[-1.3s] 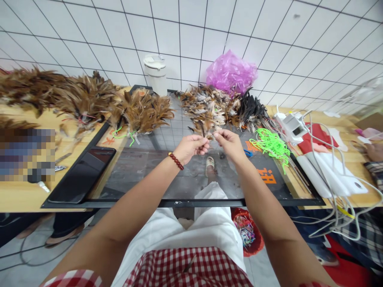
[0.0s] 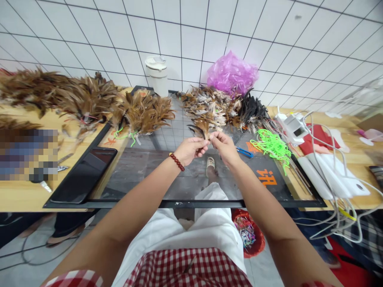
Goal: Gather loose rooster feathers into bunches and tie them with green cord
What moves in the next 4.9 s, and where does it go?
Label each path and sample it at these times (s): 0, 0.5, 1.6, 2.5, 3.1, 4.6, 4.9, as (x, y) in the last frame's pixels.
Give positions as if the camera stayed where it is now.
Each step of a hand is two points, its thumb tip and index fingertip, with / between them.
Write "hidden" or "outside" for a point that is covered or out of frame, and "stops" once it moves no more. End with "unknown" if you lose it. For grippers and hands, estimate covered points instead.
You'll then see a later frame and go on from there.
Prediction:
small bunch of brown rooster feathers: (205, 130) (189, 123) (201, 132) (206, 132) (205, 131) (209, 134) (203, 130)
left hand: (210, 141)/(208, 144) (197, 129)/(196, 132) (206, 138)/(204, 141) (209, 144)/(207, 146) (207, 142)/(207, 144) (213, 144)/(212, 147) (206, 139)/(207, 139)
right hand: (212, 135)/(210, 137) (214, 144)/(211, 142) (214, 139)/(216, 143) (209, 138)/(212, 138) (207, 138)/(210, 141) (209, 140)/(209, 143) (204, 145)/(211, 126)

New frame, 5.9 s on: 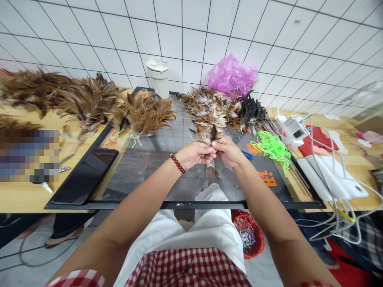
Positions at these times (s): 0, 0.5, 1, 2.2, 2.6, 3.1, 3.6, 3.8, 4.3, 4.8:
small bunch of brown rooster feathers: (211, 135) (209, 134) (191, 125) (205, 130) (203, 130) (205, 130) (188, 121) (197, 126) (204, 132) (204, 131)
left hand: (215, 149)/(215, 152) (212, 144)/(211, 146) (199, 132)/(199, 134) (209, 141)/(208, 144) (208, 141)/(209, 144) (208, 140)/(208, 143) (196, 129)/(196, 131) (202, 134)/(201, 137) (208, 142)/(208, 144) (207, 142)/(207, 143)
right hand: (212, 143)/(214, 149) (213, 138)/(214, 145) (213, 148)/(213, 146) (208, 142)/(208, 143) (211, 140)/(213, 144) (210, 141)/(210, 143) (212, 142)/(210, 144) (211, 141)/(213, 139) (210, 140)/(212, 134) (210, 145)/(212, 140)

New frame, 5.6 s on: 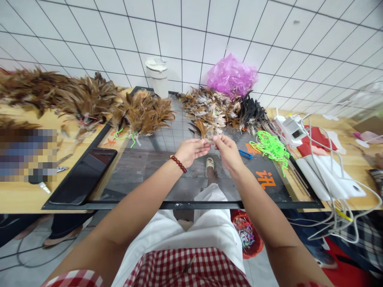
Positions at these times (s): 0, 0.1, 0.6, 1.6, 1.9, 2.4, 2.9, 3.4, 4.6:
small bunch of brown rooster feathers: (202, 131) (204, 131) (201, 132) (210, 132) (211, 135) (186, 119) (182, 120) (202, 130) (199, 127)
left hand: (205, 141)/(207, 142) (207, 143)/(209, 143) (207, 142)/(208, 142) (214, 144)/(214, 149) (214, 147)/(211, 151) (193, 125)/(193, 129) (189, 126)/(190, 130) (206, 140)/(207, 141) (196, 135)/(196, 138)
right hand: (213, 137)/(212, 142) (210, 138)/(210, 141) (206, 137)/(207, 141) (209, 139)/(211, 144) (212, 136)/(212, 141) (211, 143)/(211, 142) (210, 144)/(211, 147) (208, 137)/(207, 140) (203, 146)/(201, 146)

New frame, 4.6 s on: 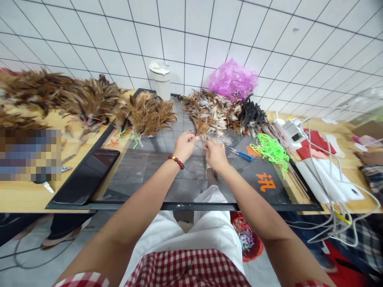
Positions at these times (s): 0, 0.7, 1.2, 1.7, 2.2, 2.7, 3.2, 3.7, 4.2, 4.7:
small bunch of brown rooster feathers: (200, 129) (203, 130) (205, 131) (205, 133) (207, 136) (208, 137) (207, 137) (205, 133) (187, 122) (201, 131)
left hand: (198, 137)/(198, 140) (198, 139)/(198, 143) (206, 141)/(204, 146) (207, 142)/(206, 146) (211, 147)/(209, 150) (213, 150)/(213, 153) (215, 150)/(213, 154) (208, 142)/(208, 146) (192, 131)/(194, 134) (204, 141)/(203, 144)
right hand: (205, 148)/(202, 148) (216, 143)/(212, 142) (217, 141)/(215, 138) (211, 141)/(210, 141) (209, 142)/(209, 143) (211, 146)/(212, 149) (209, 144)/(214, 149) (212, 140)/(212, 142) (207, 147)/(206, 148) (211, 144)/(210, 144)

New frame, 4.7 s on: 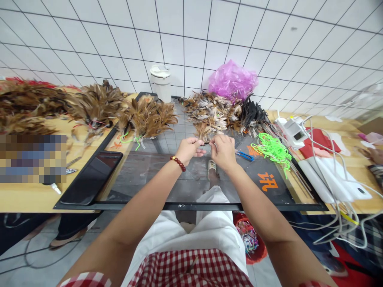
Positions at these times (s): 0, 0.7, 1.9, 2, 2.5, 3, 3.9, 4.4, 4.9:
small bunch of brown rooster feathers: (201, 132) (202, 133) (184, 124) (185, 124) (188, 126) (191, 125) (191, 126) stops
left hand: (204, 142)/(204, 144) (206, 142)/(204, 145) (193, 131)/(192, 134) (193, 132)/(193, 134) (194, 135)/(195, 136) (196, 134)/(197, 137) stops
right hand: (211, 144)/(210, 144) (213, 141)/(212, 144) (215, 143)/(214, 143) (211, 145)/(210, 145) (216, 143)/(212, 137) (218, 141)/(214, 138) (219, 144)/(217, 142) (221, 143)/(218, 141) (220, 142)/(218, 140)

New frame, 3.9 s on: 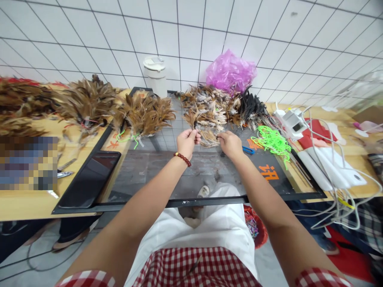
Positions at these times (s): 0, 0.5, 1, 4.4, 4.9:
right hand: (220, 138)/(217, 137) (222, 138)/(219, 136) (221, 136)/(219, 134) (217, 118)/(217, 116) (216, 125)/(217, 128)

